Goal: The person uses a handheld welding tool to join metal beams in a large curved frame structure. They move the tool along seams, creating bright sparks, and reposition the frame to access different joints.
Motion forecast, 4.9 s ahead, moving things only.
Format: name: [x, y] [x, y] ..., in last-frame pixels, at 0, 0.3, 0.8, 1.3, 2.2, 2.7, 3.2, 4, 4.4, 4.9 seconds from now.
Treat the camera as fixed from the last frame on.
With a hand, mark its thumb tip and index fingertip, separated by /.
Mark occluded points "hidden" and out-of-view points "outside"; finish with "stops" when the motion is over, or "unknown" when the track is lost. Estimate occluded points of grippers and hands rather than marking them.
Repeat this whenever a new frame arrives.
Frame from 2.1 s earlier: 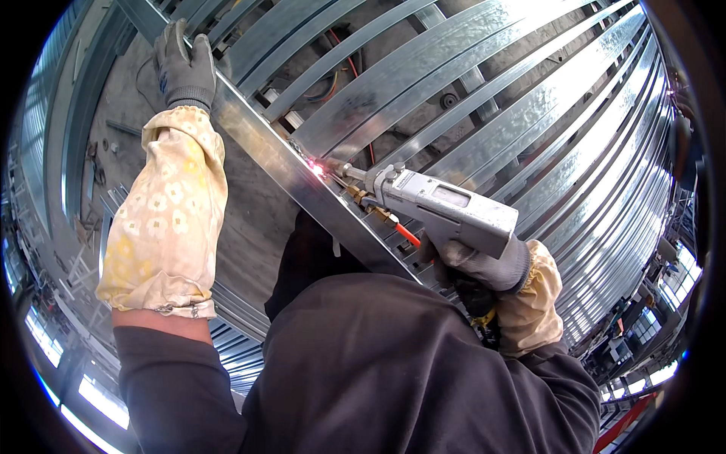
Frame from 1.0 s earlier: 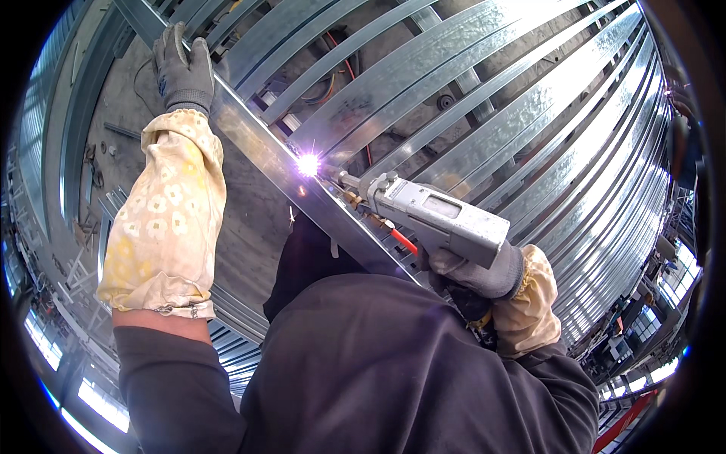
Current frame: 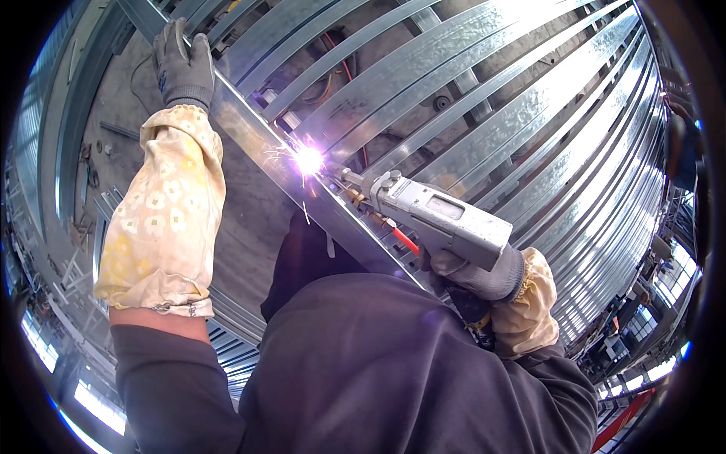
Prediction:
silver handheld welding gun: [440, 222] [442, 224] [445, 225] [444, 223] [430, 236] [394, 278] [372, 282] [372, 270] stops
left hand: [201, 33]/[184, 18] [202, 33]/[184, 18] [201, 34]/[184, 19] [201, 33]/[184, 18] [204, 33]/[186, 17] [211, 37]/[191, 17] [308, 260]/[326, 199] [316, 256]/[334, 203] stops
right hand: [428, 261]/[417, 202] [441, 248]/[421, 208] [444, 266]/[423, 203] [433, 263]/[423, 201] [418, 278]/[410, 222] [376, 313]/[390, 251] [341, 317]/[367, 262] [346, 305]/[372, 249] [343, 304]/[375, 241] [345, 307]/[379, 242]

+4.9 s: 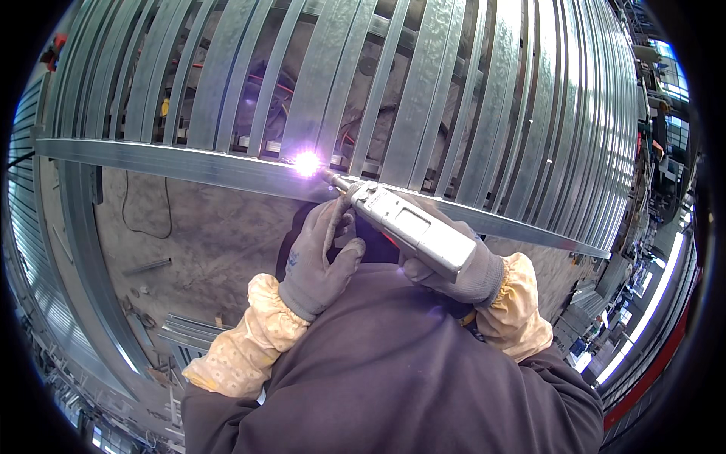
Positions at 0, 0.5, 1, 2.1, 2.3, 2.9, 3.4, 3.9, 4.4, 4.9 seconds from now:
silver handheld welding gun: [411, 228] [413, 228] [414, 226] [414, 225] [416, 221] stops
right hand: [411, 270]/[401, 198] [407, 273]/[401, 197] [406, 269]/[402, 197] [409, 265]/[405, 188] [418, 263]/[405, 187] [411, 259]/[407, 182] [420, 261]/[411, 177] [424, 257]/[413, 173] [422, 256]/[411, 178] [417, 261]/[410, 185]

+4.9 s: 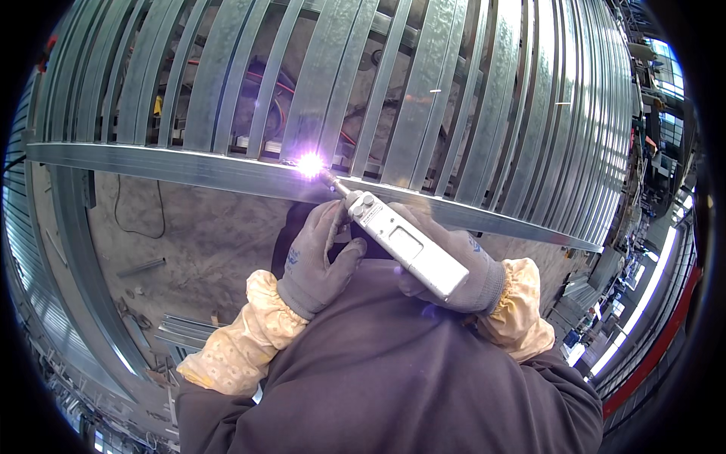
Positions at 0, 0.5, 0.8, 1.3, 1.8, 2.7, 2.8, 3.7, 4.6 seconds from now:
silver handheld welding gun: [405, 241] [398, 250] [392, 258] [382, 265] [379, 266] [341, 281] [315, 286] [256, 267] [254, 263]
left hand: [361, 246]/[349, 200] [356, 249]/[347, 206] [352, 252]/[347, 210] [342, 256]/[343, 211] [341, 256]/[341, 208] [300, 261]/[330, 214] [288, 258]/[317, 227] [252, 232]/[291, 221] [250, 231]/[289, 219]
right hand: [402, 280]/[396, 204] [391, 287]/[390, 217] [381, 297]/[383, 227] [364, 307]/[382, 224] [363, 308]/[376, 227] [317, 319]/[360, 248] [276, 319]/[338, 256] [217, 279]/[293, 245] [212, 272]/[294, 241]

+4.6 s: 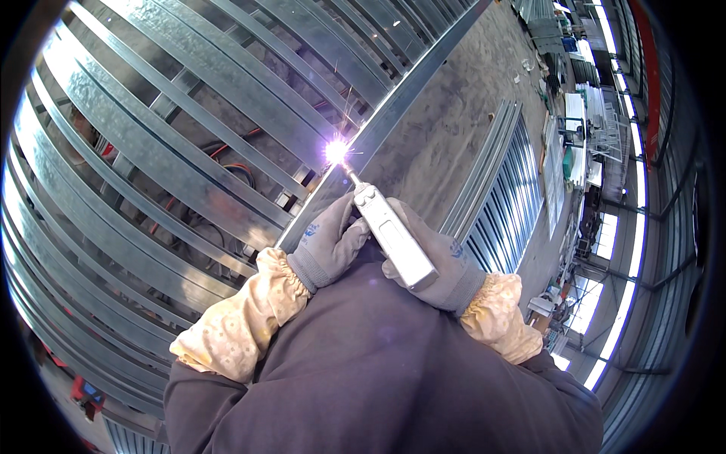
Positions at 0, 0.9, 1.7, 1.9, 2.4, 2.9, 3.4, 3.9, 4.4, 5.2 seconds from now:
silver handheld welding gun: [391, 233] [399, 233] [586, 153] [607, 133] [647, 94] [612, 50] outside outside outside outside
left hand: [364, 226]/[366, 192] [372, 228]/[372, 192] [431, 169]/[417, 144] [443, 165]/[427, 144] [424, 107]/[413, 98] [406, 122]/[391, 126] [377, 108]/[363, 122] [393, 112]/[381, 129] [403, 109]/[393, 128] [402, 111]/[391, 127]
right hand: [386, 267]/[394, 194] [395, 267]/[401, 197] [584, 168]/[569, 150] [606, 144]/[589, 125] [654, 83]/[640, 68] unknown

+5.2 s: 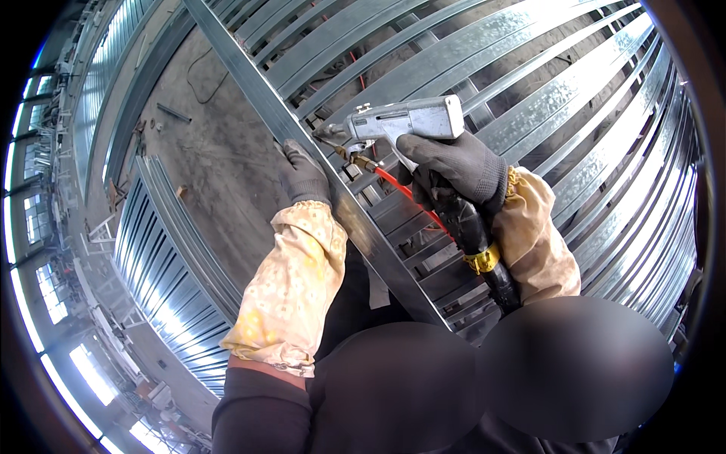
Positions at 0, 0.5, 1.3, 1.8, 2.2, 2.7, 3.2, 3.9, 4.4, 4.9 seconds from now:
silver handheld welding gun: [406, 127] [407, 127] [414, 133] [415, 137] [418, 141] [420, 145] [424, 150] [428, 157] [430, 164] [439, 170]
right hand: [401, 139]/[393, 147] [399, 144]/[395, 152] [406, 149]/[404, 159] [409, 153]/[401, 156] [412, 157]/[402, 162] [415, 162]/[405, 167] [419, 168]/[409, 172] [426, 174]/[412, 175] [430, 183]/[416, 183] [436, 189]/[424, 190]

